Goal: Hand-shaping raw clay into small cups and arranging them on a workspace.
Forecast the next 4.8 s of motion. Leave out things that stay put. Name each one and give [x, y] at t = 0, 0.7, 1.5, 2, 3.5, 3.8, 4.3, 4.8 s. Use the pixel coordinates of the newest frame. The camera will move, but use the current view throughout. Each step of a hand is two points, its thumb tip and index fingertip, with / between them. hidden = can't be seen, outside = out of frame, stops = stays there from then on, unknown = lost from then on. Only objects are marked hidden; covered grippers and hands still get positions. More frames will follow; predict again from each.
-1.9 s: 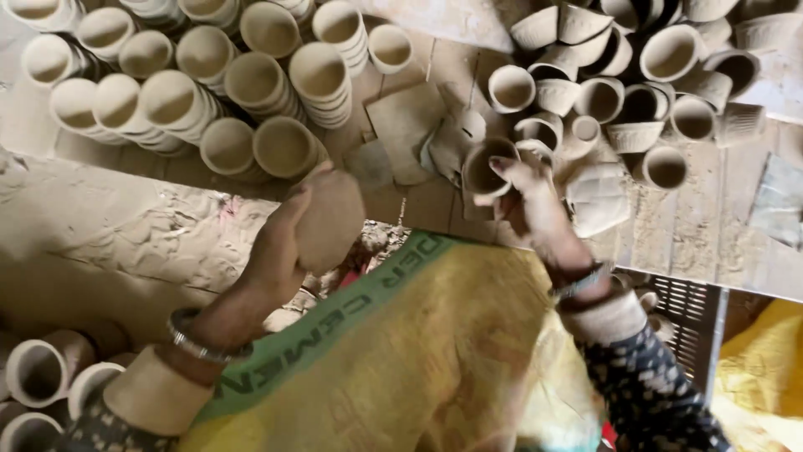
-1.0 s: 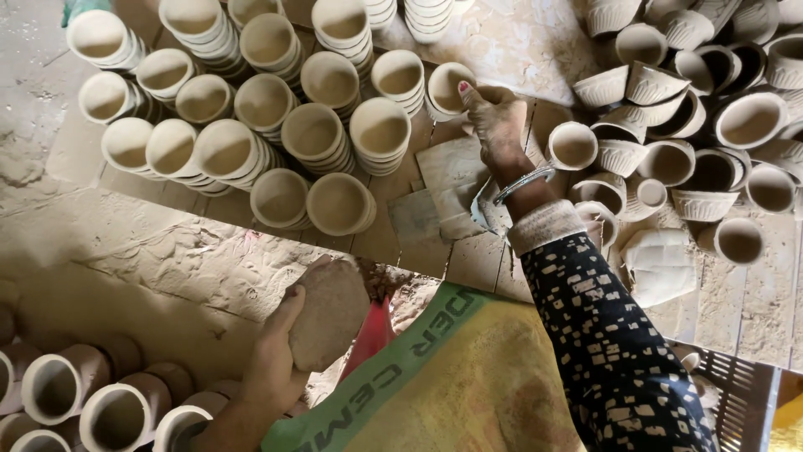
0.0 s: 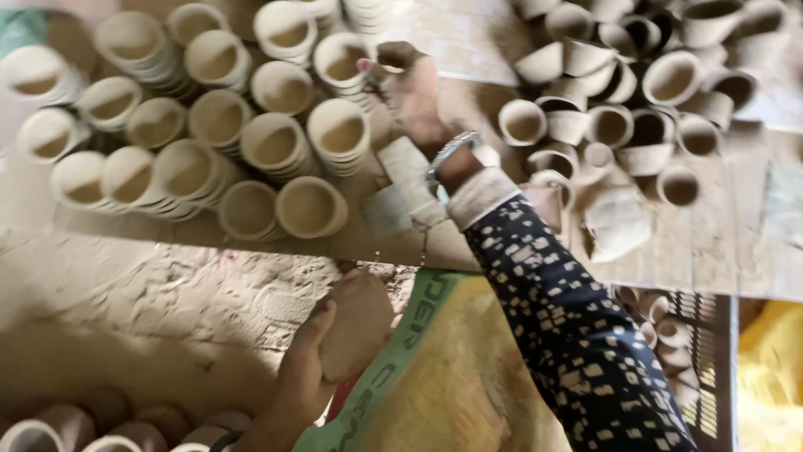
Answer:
worn sandpaper piece: [355, 324] [384, 300] [403, 281] [357, 270] [375, 311] [377, 306] [754, 350] [773, 422]
small clay cup: [391, 59] [426, 16] stops
small clay cup: [550, 191] [571, 175] [716, 234] hidden hidden hidden hidden hidden
small ribbed clay cup: [678, 187] [678, 187] [678, 187] [678, 187] [725, 283] [713, 281] [754, 334] [675, 352]
left hand: [330, 308]/[358, 285] [361, 284]/[379, 260] [387, 261]/[400, 226] [300, 351]/[318, 304] [352, 314]/[364, 289] [369, 293]/[359, 276] [767, 398]/[740, 311] [739, 447]/outside
right hand: [365, 63]/[372, 54] [590, 190]/[574, 176] [699, 243]/[656, 231] [727, 290]/[708, 274] [738, 290]/[706, 276] [752, 290]/[694, 268] outside/[725, 298] [702, 301]/[651, 307]

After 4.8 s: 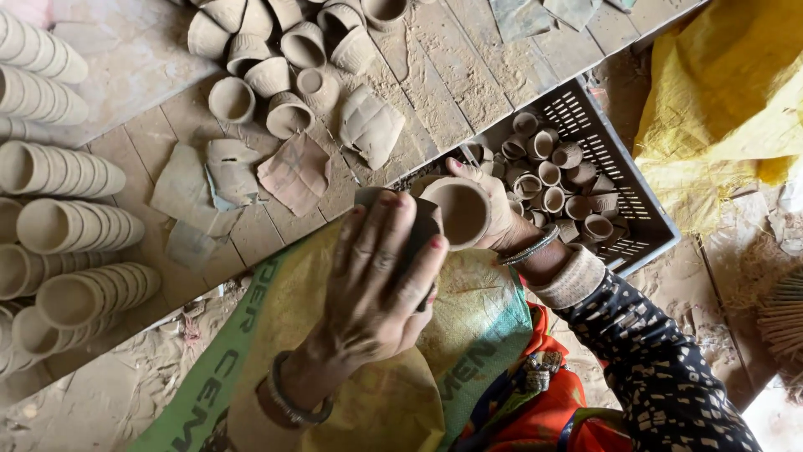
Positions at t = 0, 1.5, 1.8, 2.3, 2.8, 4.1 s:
worn sandpaper piece: [399, 245] [434, 281] [391, 225] [386, 227] [391, 238] [413, 252]
small ribbed clay cup: [454, 212] [464, 283] [399, 264] [414, 255] [420, 250] [424, 235]
left hand: [425, 274]/[422, 238] [388, 216]/[386, 175] [376, 206]/[379, 180] [405, 240]/[393, 206] [438, 265]/[433, 226] [434, 238]/[438, 231]
right hand: [452, 157]/[418, 193] [407, 240]/[402, 227] [395, 259]/[399, 236] [403, 254]/[409, 242] [420, 246]/[416, 232] [440, 232]/[438, 197]

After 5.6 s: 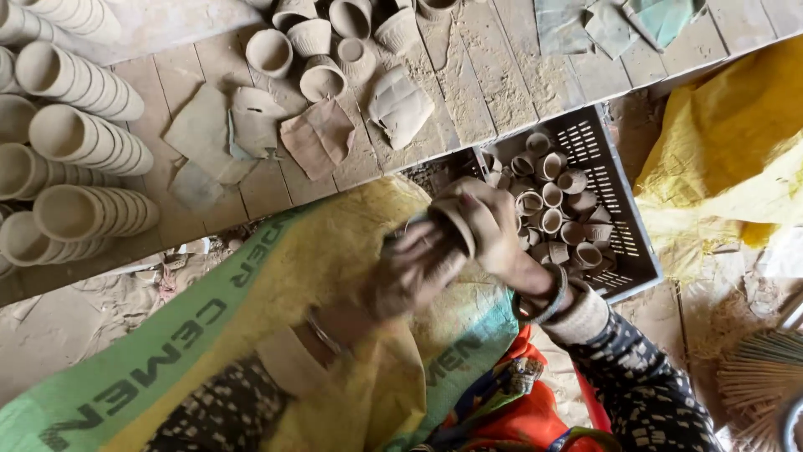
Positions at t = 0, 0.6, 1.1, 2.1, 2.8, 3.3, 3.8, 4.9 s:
worn sandpaper piece: [429, 239] [434, 237] [431, 229] [430, 246] [336, 179] [337, 172] [409, 195] [456, 236]
small ribbed clay cup: [457, 223] [455, 211] [454, 216] [455, 226] [500, 194] [488, 148] [448, 202] [485, 214]
left hand: [448, 246]/[462, 234] [464, 255]/[474, 234] [446, 229]/[456, 226] [447, 233]/[449, 235] [333, 207]/[358, 150] [335, 159]/[346, 134] [360, 167]/[394, 141] [492, 292]/[492, 248]
right hand: [455, 205]/[442, 191] [444, 217]/[457, 190] [449, 192]/[436, 182] [448, 212]/[437, 194] [479, 181]/[463, 171] [494, 160]/[488, 125] [474, 176]/[490, 146] [496, 169]/[458, 184]

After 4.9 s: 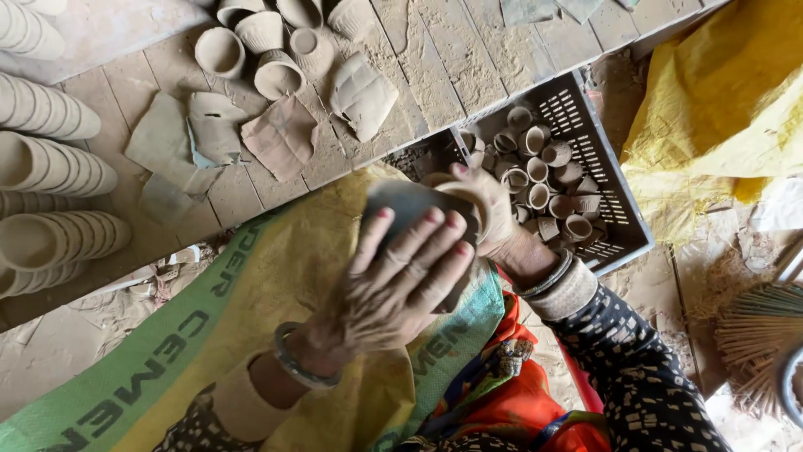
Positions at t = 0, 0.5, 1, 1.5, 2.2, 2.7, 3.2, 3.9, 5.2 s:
worn sandpaper piece: [420, 232] [387, 226] [393, 252] [421, 264] [408, 241] [360, 194] [364, 182] [359, 178] [372, 192]
small ribbed clay cup: [459, 208] [405, 244] [413, 252] [440, 269] [433, 243] [418, 200] [435, 185] [430, 181] [402, 225]
left hand: [463, 285]/[453, 240] [414, 249]/[401, 197] [402, 232]/[397, 194] [474, 310]/[503, 284] [398, 208]/[399, 162] [330, 163]/[362, 142] [358, 187]/[383, 130] [360, 193]/[362, 142] [376, 173]/[380, 127]
right hand: [464, 163]/[430, 182] [393, 233]/[390, 234] [389, 240]/[394, 239] [399, 239]/[401, 239] [413, 246]/[414, 237] [429, 241]/[445, 156] [444, 222]/[445, 202] [470, 169]/[446, 170] [415, 255]/[415, 244]

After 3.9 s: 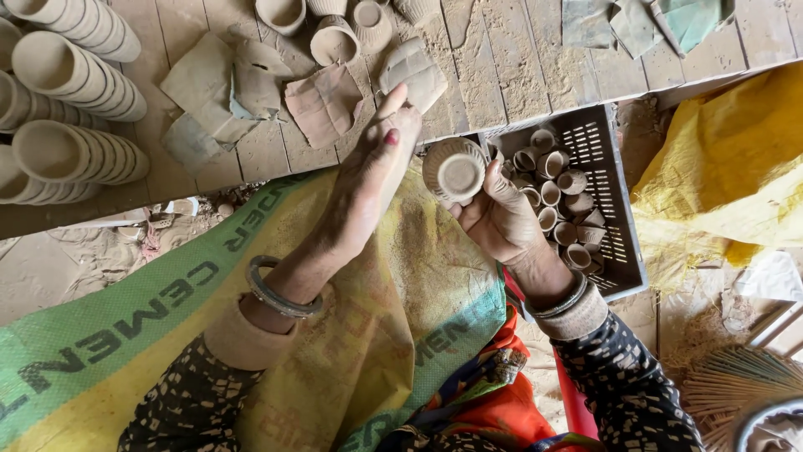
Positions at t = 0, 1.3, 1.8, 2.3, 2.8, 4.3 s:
worn sandpaper piece: [397, 148] [399, 169] [426, 187] [422, 172] [417, 190] [401, 160]
small ribbed clay cup: [454, 171] [420, 208] [451, 215] [429, 213] [438, 219] [439, 200]
left hand: [396, 162]/[405, 113] [409, 149]/[419, 106] [437, 199]/[436, 145] [416, 152]/[438, 129] [446, 206]/[442, 172] [405, 151]/[420, 107]
right hand: [497, 166]/[472, 162] [426, 241]/[428, 229] [458, 239]/[438, 211] [430, 245]/[423, 223] [435, 239]/[430, 232] [445, 230]/[440, 212]

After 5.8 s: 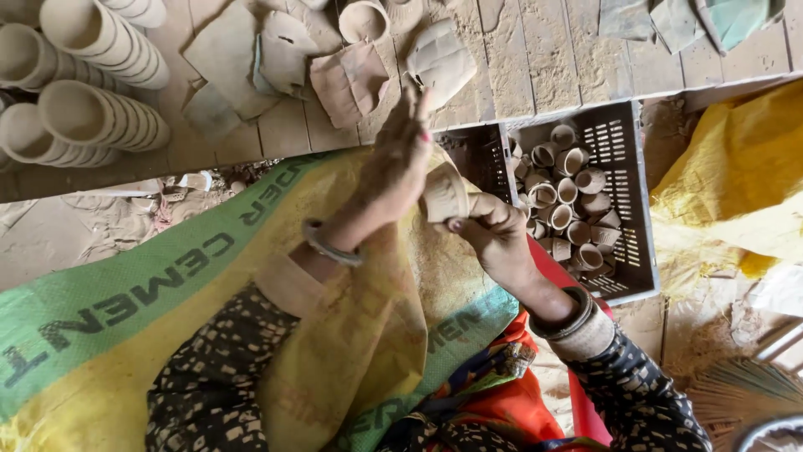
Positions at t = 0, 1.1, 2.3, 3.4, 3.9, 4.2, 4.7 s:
worn sandpaper piece: [409, 141] [432, 166] [444, 180] [433, 170] [445, 176] stops
small ribbed clay cup: [444, 195] [460, 201] [476, 204] [450, 207] [466, 210] [434, 209] [438, 216]
left hand: [426, 135]/[424, 86] [462, 178]/[461, 123] [486, 217]/[504, 162] [446, 167]/[468, 124] [450, 186]/[461, 137] [428, 152]/[464, 150] [443, 165]/[458, 131]
right hand: [455, 222]/[449, 210] [452, 220]/[452, 218] [478, 190]/[458, 167] [444, 227]/[437, 211] [466, 229]/[456, 222] [450, 235]/[445, 221] [437, 247]/[434, 230]

